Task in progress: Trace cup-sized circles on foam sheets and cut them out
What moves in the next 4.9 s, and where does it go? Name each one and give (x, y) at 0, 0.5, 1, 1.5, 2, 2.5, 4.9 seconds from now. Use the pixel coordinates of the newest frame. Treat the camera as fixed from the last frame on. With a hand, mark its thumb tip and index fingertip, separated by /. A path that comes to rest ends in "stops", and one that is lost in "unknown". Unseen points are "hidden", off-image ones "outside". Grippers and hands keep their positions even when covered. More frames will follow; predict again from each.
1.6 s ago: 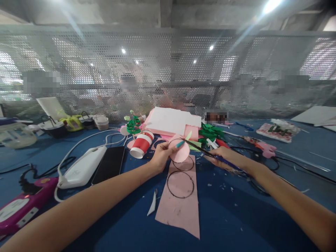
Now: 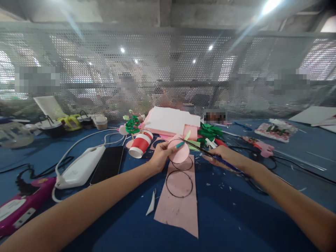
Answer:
pink foam circle: (178, 150) (177, 143) stops
right hand: (206, 160)/(213, 164) (204, 157)/(213, 161) (203, 154)/(211, 162) (203, 156)/(213, 162) (204, 157)/(212, 162) unknown

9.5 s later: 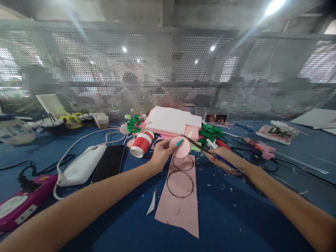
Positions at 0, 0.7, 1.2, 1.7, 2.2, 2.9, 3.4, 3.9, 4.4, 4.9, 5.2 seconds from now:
pink foam circle: (180, 146) (179, 147) (178, 146) (177, 145) (179, 147) (179, 147) (180, 148) (174, 143) (171, 139) (174, 142) (176, 142)
blue-handled scissors: (212, 153) (212, 153) (212, 154) (212, 154) (212, 154) (209, 151) (204, 152) (200, 152) (197, 148) (201, 144) (206, 143)
left hand: (180, 145)/(179, 142) (179, 145)/(178, 141) (179, 145)/(178, 141) (178, 143)/(176, 141) (180, 144)/(179, 143) (179, 143)/(178, 142) (180, 146)/(176, 140) (171, 138)/(170, 138) (166, 138)/(168, 138) (171, 141)/(172, 139) (177, 148)/(174, 140)
right hand: (204, 157)/(213, 163) (205, 157)/(212, 163) (206, 156)/(214, 163) (204, 158)/(214, 164) (205, 158)/(213, 163) (205, 156)/(215, 162) (202, 154)/(211, 156) (202, 154)/(207, 156) (200, 153)/(204, 154) (199, 150)/(204, 151) (202, 148)/(206, 150)

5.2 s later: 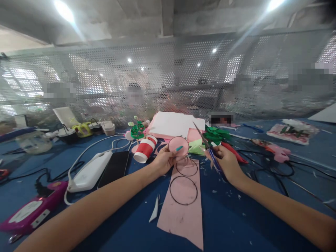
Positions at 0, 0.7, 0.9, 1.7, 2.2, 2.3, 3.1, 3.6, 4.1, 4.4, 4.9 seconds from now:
pink foam circle: (178, 146) (180, 145) (181, 145) (180, 145) (181, 148) (181, 148) (184, 154) stops
blue-handled scissors: (208, 147) (214, 146) (214, 146) (212, 145) (220, 143) (215, 142) (210, 152) stops
left hand: (179, 153)/(176, 144) (180, 149)/(178, 148) (182, 150)/(182, 148) (184, 152)/(184, 150) (186, 154)/(184, 147) (186, 153)/(185, 147) (187, 153)/(184, 152) (187, 154)/(186, 153) stops
right hand: (204, 152)/(210, 154) (208, 149)/(213, 152) (208, 149)/(212, 152) (213, 155)/(221, 152) (212, 148)/(218, 150) (212, 149)/(219, 147) (210, 160)/(215, 155) (211, 161)/(216, 155) stops

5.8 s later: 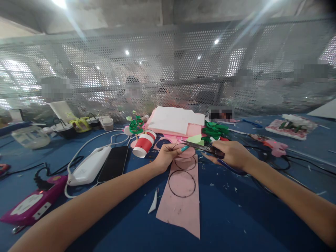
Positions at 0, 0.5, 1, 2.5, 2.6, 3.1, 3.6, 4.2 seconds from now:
blue-handled scissors: (207, 149) (207, 149) (212, 143) (209, 149) stops
right hand: (209, 156)/(215, 154) (209, 155)/(217, 154) (211, 152)/(221, 150) (210, 156)/(217, 153) (210, 156)/(218, 153) (209, 155)/(218, 154) (210, 154)/(217, 151) (210, 156)/(216, 151)

